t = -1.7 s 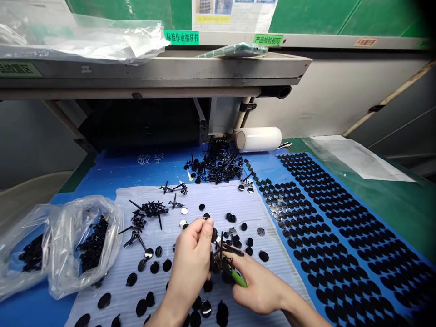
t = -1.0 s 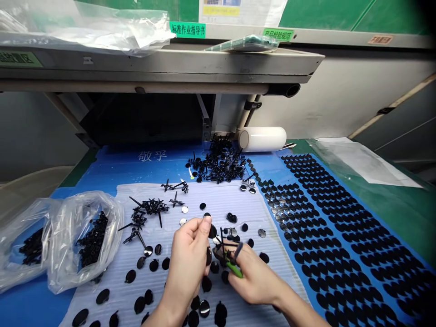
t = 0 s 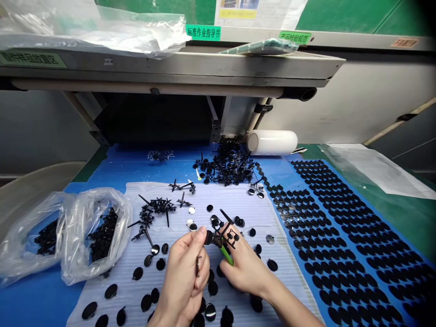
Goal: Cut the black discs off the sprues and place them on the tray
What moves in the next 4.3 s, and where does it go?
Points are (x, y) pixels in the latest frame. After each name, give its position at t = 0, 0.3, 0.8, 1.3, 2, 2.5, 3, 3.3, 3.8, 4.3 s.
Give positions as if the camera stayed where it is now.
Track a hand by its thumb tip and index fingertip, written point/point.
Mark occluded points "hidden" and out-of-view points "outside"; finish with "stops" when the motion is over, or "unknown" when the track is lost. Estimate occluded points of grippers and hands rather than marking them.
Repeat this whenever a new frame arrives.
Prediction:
green-handled cutters: (225, 253) (219, 248) (201, 236) (178, 210) (287, 189) (284, 182) (289, 237) (289, 262) (294, 278) (266, 267)
black plastic sprue with discs: (227, 231) (213, 222) (191, 214) (165, 205) hidden hidden hidden hidden hidden hidden
black plastic sprue with discs: (256, 188) (256, 188) (256, 188) (256, 188) (256, 188) (266, 187) (232, 224) (237, 241) (236, 248) (235, 254)
left hand: (206, 229)/(200, 253) (194, 224)/(189, 249) (176, 218)/(175, 239) (135, 215)/(133, 238) (261, 206)/(256, 204) (246, 195)/(244, 205) (228, 206)/(228, 219) (240, 223)/(233, 236) (219, 226)/(221, 244) (227, 227)/(225, 249)
right hand: (229, 260)/(216, 245) (224, 257)/(213, 243) (211, 243)/(201, 239) (190, 219)/(185, 216) (278, 189)/(277, 188) (281, 181)/(276, 178) (269, 232)/(272, 230) (265, 266)/(270, 261) (260, 263)/(273, 277) (258, 282)/(254, 268)

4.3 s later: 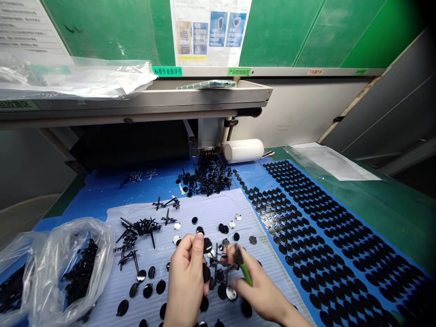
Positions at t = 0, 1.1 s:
green-handled cutters: (242, 265) (226, 284)
right hand: (238, 282)/(231, 268) (230, 289)/(219, 289)

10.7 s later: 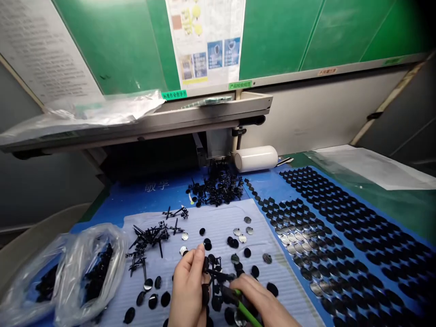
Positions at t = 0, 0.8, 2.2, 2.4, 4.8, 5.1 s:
green-handled cutters: (242, 307) (237, 312) (218, 268) (208, 266) (256, 242) (258, 237)
black plastic sprue with discs: (217, 276) (213, 283) (201, 242) (191, 241) hidden hidden
left hand: (203, 245)/(200, 268) (201, 248)/(198, 272) (187, 246)/(190, 263) (177, 248)/(179, 261) (172, 175)/(171, 171) (230, 247)/(234, 246)
right hand: outside/(230, 298) (249, 325)/(222, 313) (225, 279)/(212, 268) (217, 273)/(205, 268) (244, 242)/(247, 245) (240, 242)/(246, 241)

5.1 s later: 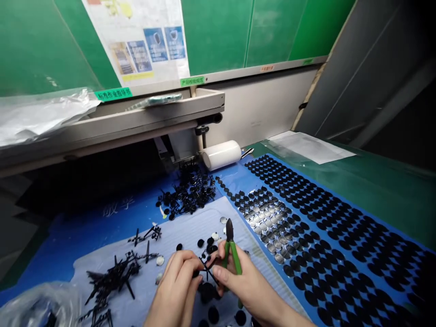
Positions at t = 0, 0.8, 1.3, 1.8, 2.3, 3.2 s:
green-handled cutters: (231, 250) (224, 311) outside outside (211, 291) (210, 293)
black plastic sprue with discs: (207, 270) (195, 290) (198, 306) (197, 305) (196, 269) (191, 264)
left hand: (204, 273)/(208, 270) (175, 262)/(182, 283) (184, 269)/(188, 293) (181, 268)/(184, 298) (174, 272)/(179, 299) (171, 274)/(170, 317)
right hand: (213, 265)/(221, 257) (237, 326)/(213, 309) outside/(193, 323) outside (219, 306)/(195, 280) (218, 303)/(194, 281)

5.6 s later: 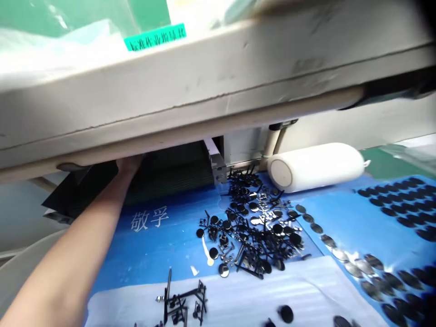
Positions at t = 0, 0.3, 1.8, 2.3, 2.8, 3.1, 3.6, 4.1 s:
left hand: (155, 156)/(153, 153) (205, 302)/(209, 273) unknown

